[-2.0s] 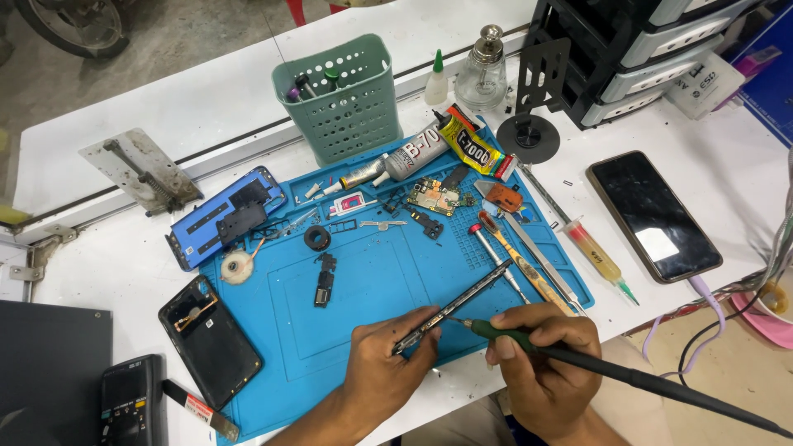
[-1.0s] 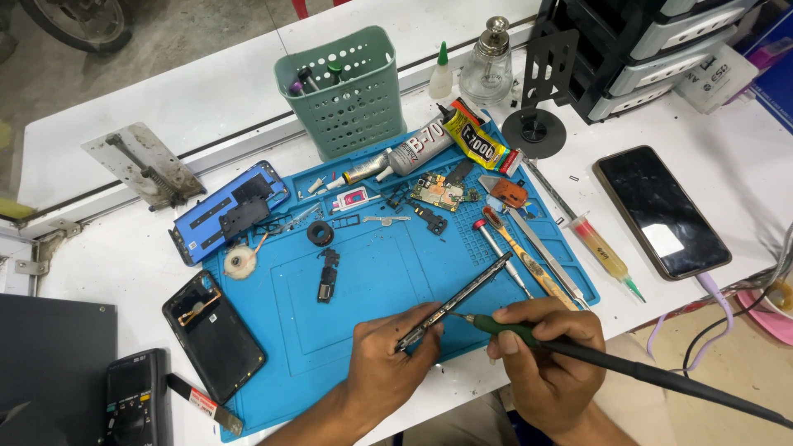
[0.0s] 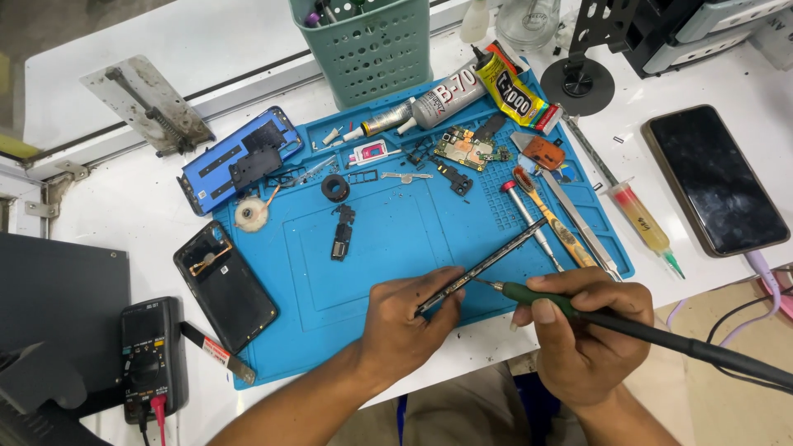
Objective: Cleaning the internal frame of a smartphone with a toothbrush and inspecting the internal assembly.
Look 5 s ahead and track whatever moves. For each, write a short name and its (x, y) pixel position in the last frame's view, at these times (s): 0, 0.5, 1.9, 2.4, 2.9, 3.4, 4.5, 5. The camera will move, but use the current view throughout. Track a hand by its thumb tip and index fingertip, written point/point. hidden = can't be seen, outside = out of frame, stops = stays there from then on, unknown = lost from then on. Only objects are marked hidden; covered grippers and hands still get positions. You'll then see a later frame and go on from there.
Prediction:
green and black soldering iron: (615, 323) (616, 325) (617, 321) (618, 327) (609, 352) (603, 359) (569, 373) (550, 381)
right hand: (544, 302)/(584, 306) (546, 301)/(588, 307) (548, 301)/(586, 305) (548, 304)/(588, 308) (541, 322)/(586, 325) (535, 331)/(579, 334) (526, 355)/(563, 369) (512, 364)/(545, 376)

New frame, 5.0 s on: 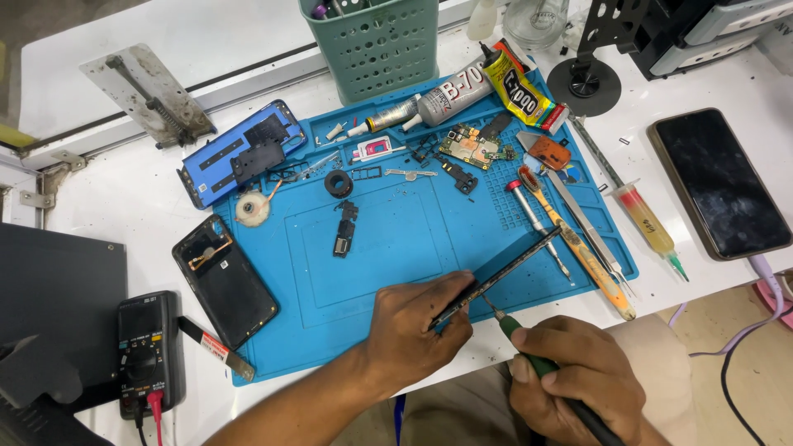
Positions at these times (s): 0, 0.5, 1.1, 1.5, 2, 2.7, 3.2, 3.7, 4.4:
green and black soldering iron: (558, 383) (541, 381) (527, 383) (528, 376) (525, 367) (525, 375) (524, 375) (544, 376) (543, 375)
right hand: (518, 365)/(553, 378) (510, 370)/(540, 387) (501, 375)/(525, 396) (504, 373)/(531, 394) (499, 362)/(528, 385) (500, 373)/(520, 389) (494, 370)/(517, 387) (517, 369)/(542, 389) (518, 361)/(539, 383)

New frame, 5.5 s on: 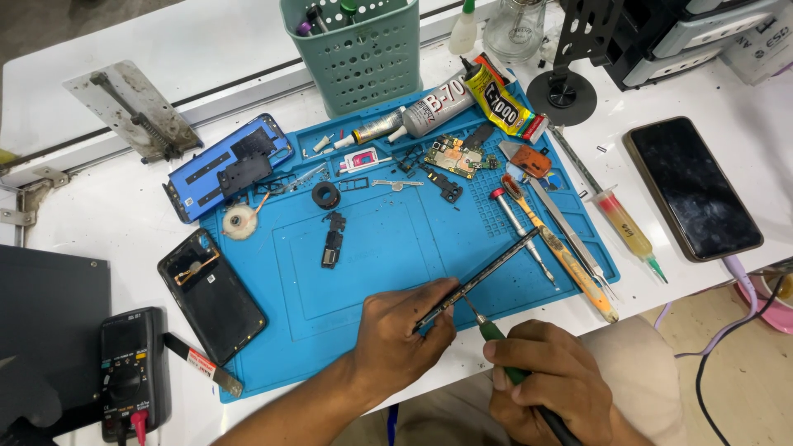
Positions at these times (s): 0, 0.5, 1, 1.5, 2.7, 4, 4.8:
black smartphone frame: (476, 280) (476, 280) (475, 280) (472, 279) (471, 275) (491, 269) (483, 270)
left hand: (450, 308)/(453, 279) (450, 306)/(454, 278) (451, 306)/(452, 278) (449, 305)/(453, 278) (454, 299)/(462, 269) (470, 287)/(473, 265) (461, 298)/(462, 272)

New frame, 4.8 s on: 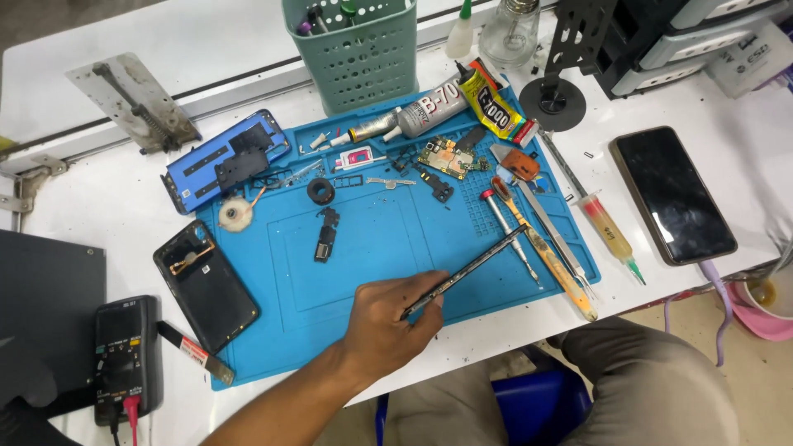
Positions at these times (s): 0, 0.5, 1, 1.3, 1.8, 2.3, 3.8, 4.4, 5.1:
worn yellow-orange toothbrush: (541, 248) (541, 248) (542, 245) (546, 240) (586, 317) (589, 366) (554, 324) (526, 328) (537, 315)

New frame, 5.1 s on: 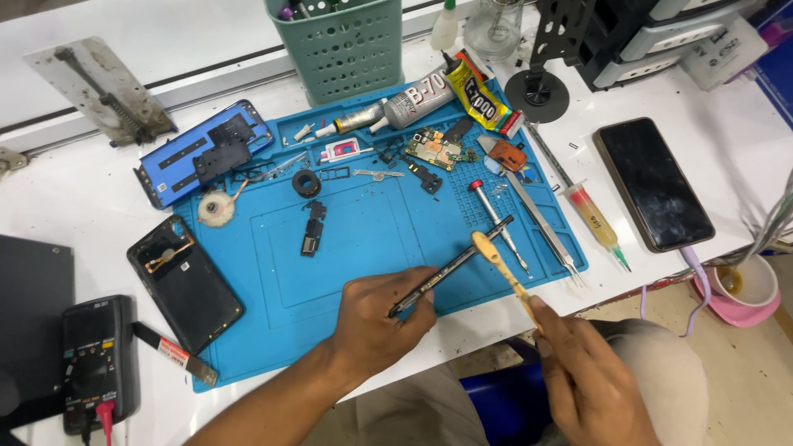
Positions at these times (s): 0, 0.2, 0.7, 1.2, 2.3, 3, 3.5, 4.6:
worn yellow-orange toothbrush: (527, 304) (524, 316) (497, 324) (496, 319) (496, 321) (494, 323) (494, 323) (530, 316)
right hand: (542, 359)/(522, 313) (540, 364)/(535, 316) (518, 367)/(511, 325) (521, 366)/(513, 319) (516, 369)/(512, 321) (518, 365)/(508, 324) (516, 367)/(510, 322) (547, 362)/(544, 314)

